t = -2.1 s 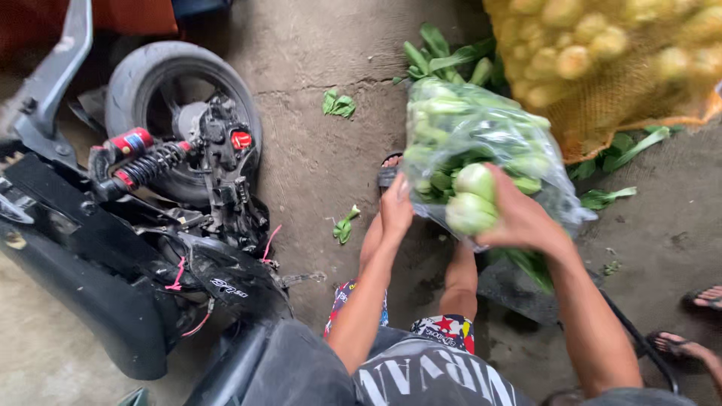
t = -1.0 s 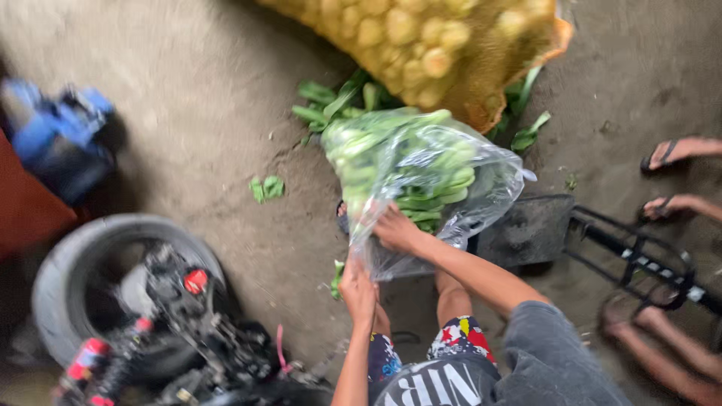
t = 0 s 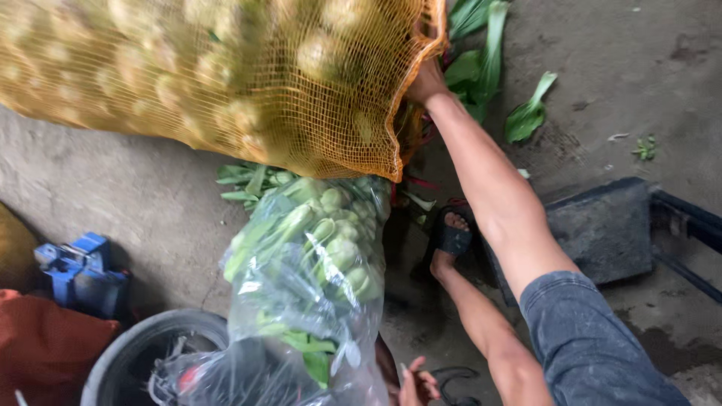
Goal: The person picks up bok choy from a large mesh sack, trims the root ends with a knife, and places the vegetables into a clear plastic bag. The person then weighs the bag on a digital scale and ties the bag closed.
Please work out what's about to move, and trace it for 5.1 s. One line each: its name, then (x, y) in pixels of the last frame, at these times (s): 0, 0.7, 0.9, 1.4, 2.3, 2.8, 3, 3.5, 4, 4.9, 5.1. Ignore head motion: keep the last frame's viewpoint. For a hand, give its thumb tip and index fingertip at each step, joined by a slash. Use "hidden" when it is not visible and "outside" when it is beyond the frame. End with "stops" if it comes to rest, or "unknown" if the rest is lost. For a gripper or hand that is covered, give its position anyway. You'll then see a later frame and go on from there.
red-handled knife: hidden hidden hidden hidden (503, 184) (479, 197) (466, 205) (470, 196) (468, 207) (526, 160) (526, 164)
large bok choy head: hidden (446, 129) (473, 158) (447, 186) (447, 184) (449, 184) (444, 178) (449, 184) (449, 186) (448, 194) (437, 185)
left hand: (404, 352)/(424, 338) (424, 312)/(429, 302) (426, 306)/(428, 297) (432, 205)/(411, 177) (464, 205)/(451, 167) (465, 203)/(450, 163) (461, 200)/(445, 159) (458, 200)/(447, 166) (456, 199)/(447, 169) (457, 205)/(447, 176) (448, 192)/(436, 165)
right hand: (388, 73)/(413, 1) (467, 162)/(468, 144) (476, 193)/(492, 167) (451, 174)/(458, 145) (482, 176)/(503, 175) (493, 207)/(500, 196) (482, 207)/(483, 200) (485, 188)/(482, 187) (488, 200)/(479, 203) (525, 153)/(510, 173) (512, 112)/(499, 125)

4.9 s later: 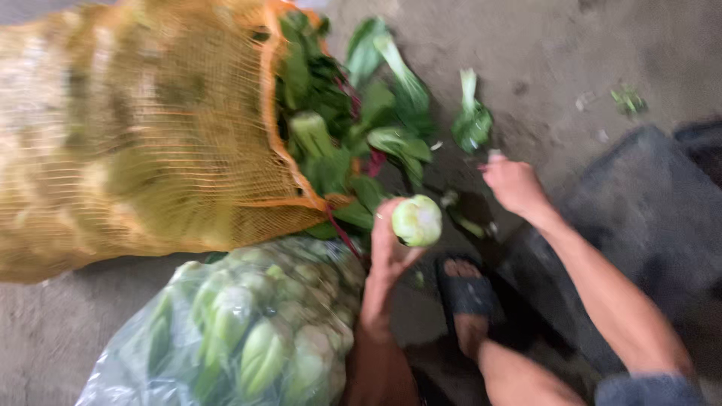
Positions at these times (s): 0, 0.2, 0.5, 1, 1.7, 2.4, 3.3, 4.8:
clear plastic bag of bok choy: (231, 333) (231, 333) (231, 333) (231, 333) (231, 333) (231, 333) (231, 333) (292, 306)
red-handled knife: (493, 158) (493, 159) (492, 161) (491, 166) (495, 235) (487, 224) (441, 167) (441, 167)
large bok choy head: (416, 222) (402, 220) (375, 228) (468, 268) (473, 282) (469, 282) (455, 264) outside
bok choy head: (318, 147) (318, 147) (311, 140) (446, 181) (444, 226) (455, 231) (431, 213) hidden
left hand: (435, 233)/(404, 200) (416, 220)/(395, 200) (382, 224)/(365, 208) (470, 301)/(460, 236) (475, 323)/(472, 252) (469, 316)/(471, 247) (457, 294)/(454, 242) outside/(177, 391)
right hand: (489, 152)/(490, 183) (449, 118)/(446, 138) (312, 149)/(336, 134) (451, 202)/(464, 182) (516, 232)/(520, 227) (504, 203)/(515, 227) (444, 222)/(433, 188) outside

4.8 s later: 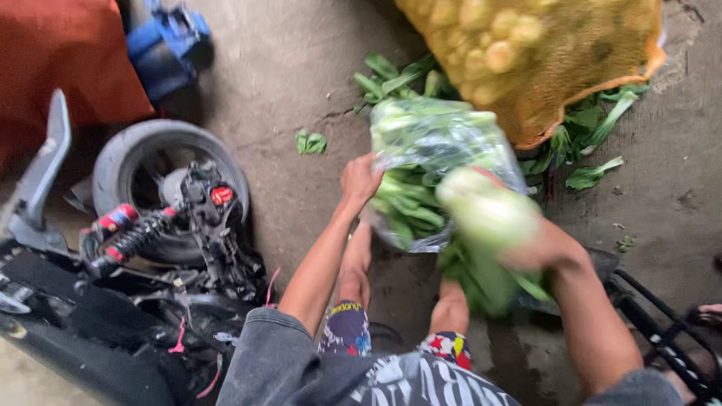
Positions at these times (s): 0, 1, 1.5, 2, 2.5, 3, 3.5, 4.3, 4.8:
clear plastic bag of bok choy: (442, 169) (443, 187) (435, 195) (436, 180) stops
bok choy head: hidden hidden hidden hidden hidden (541, 158) (519, 169) (470, 221) (473, 225)
pair of small bok choy heads: hidden hidden hidden hidden hidden (620, 170) (620, 170) (618, 215) (603, 198)
left hand: (384, 167)/(374, 145) (373, 184)/(382, 171) (357, 171)/(359, 162) (364, 233)/(358, 225) (460, 267)/(464, 268) (522, 175)/(518, 170) (537, 179)/(512, 149) (481, 234)/(472, 210) (486, 244)/(476, 218)
right hand: (494, 235)/(468, 178) (394, 192)/(377, 146) (467, 201)/(477, 174) (559, 123)/(602, 116) (560, 105)/(564, 104) (504, 182)/(506, 183) (552, 200)/(556, 193) (554, 217)/(556, 219) (542, 198)/(541, 198)

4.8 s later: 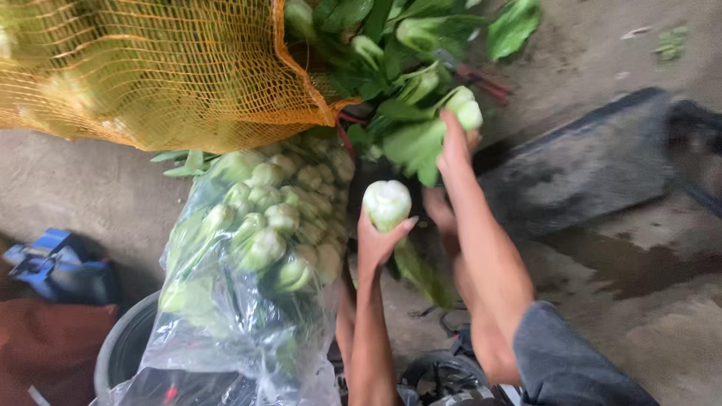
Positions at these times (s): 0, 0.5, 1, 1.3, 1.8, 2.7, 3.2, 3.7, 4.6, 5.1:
clear plastic bag of bok choy: (254, 271) (254, 271) (254, 271) (247, 252) (252, 241) (251, 256) stops
red-handled knife: (472, 74) (472, 74) (472, 74) (472, 74) (472, 74) (472, 74) (472, 74) (467, 78) (472, 126) (507, 86)
bok choy head: (387, 208) (453, 307) (251, 398) (321, 278) hidden hidden hidden hidden hidden hidden
pair of small bok choy heads: (442, 130) hidden outside outside hidden hidden hidden hidden hidden hidden
small bok choy head: hidden hidden hidden hidden hidden (399, 109) (409, 106) (417, 159) (444, 149) (482, 140)
left hand: (415, 224)/(389, 191) (488, 399)/(412, 261) outside/(230, 362) (320, 294)/(302, 255) (334, 263)/(315, 235) (289, 310)/(253, 290) (420, 203)/(397, 187) (421, 156)/(414, 144) (435, 154)/(428, 130) (375, 83)/(382, 84)
right hand: (446, 96)/(458, 84) (574, 377)/(512, 232) (343, 380)/(353, 322) (369, 285)/(372, 259) (357, 315)/(352, 291) (353, 218)/(341, 202) (407, 84)/(429, 72) (466, 81)/(476, 62) (480, 136)/(497, 146) (460, 129)/(461, 114)

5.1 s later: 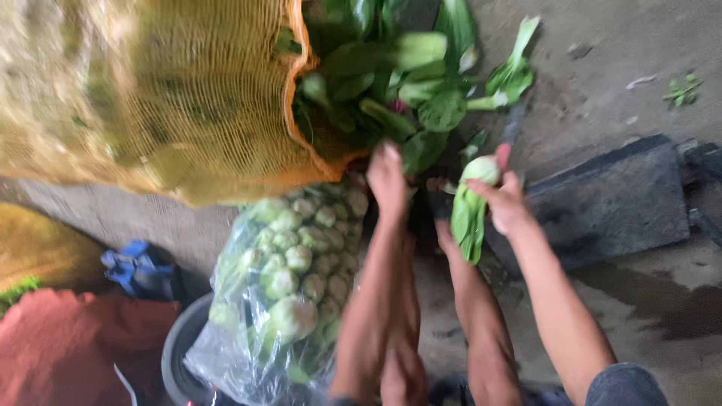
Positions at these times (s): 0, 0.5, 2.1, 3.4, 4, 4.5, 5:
clear plastic bag of bok choy: (282, 293) (282, 293) (282, 293) (282, 293) (282, 293) (241, 273) (269, 278)
red-handled knife: (507, 141) (501, 158) (531, 174) hidden (410, 58) (413, 79) (413, 79)
small bok choy head: (475, 197) (480, 197) (510, 220) (468, 263) (415, 385) (214, 385) hidden
small bok choy head: (319, 94) (321, 102) (482, 207) (460, 215) (438, 329) (232, 318) hidden
large bok choy head: (400, 53) (400, 53) (414, 60) (427, 256) (366, 378) (206, 383) hidden
left hand: (385, 138)/(394, 136) (352, 94)/(323, 90) (408, 58)/(427, 2) (477, 267)/(447, 191) (421, 392)/(430, 318) (267, 363)/(221, 316) (314, 265)/(288, 221)
right hand: (463, 179)/(467, 162) (461, 199)/(477, 180) (491, 222)/(495, 167) (509, 229)/(476, 190) (379, 88)/(390, 72) (247, 272)/(247, 258) (227, 300)/(216, 292)

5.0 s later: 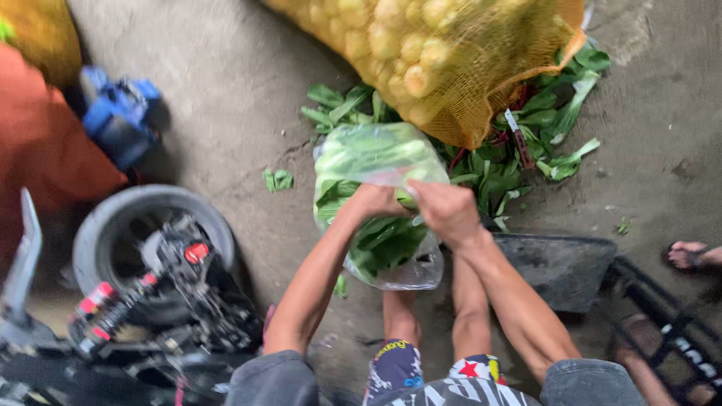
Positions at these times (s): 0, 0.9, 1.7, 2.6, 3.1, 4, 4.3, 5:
clear plastic bag of bok choy: (380, 203) (385, 211) (388, 205) (369, 206) (386, 218) (498, 342) (541, 372) (538, 354)
left hand: (411, 214)/(415, 172) (375, 224)/(365, 195) (313, 240)/(304, 233) (308, 257)/(304, 253) (357, 221)/(358, 229) (444, 318)/(434, 331) (518, 332)/(500, 334) (547, 296)/(526, 297)
right hand: (412, 191)/(409, 181) (357, 218)/(359, 202) (396, 200)/(390, 169) (411, 187)/(455, 169) (427, 259)/(435, 240) outside/(528, 399) outside outside

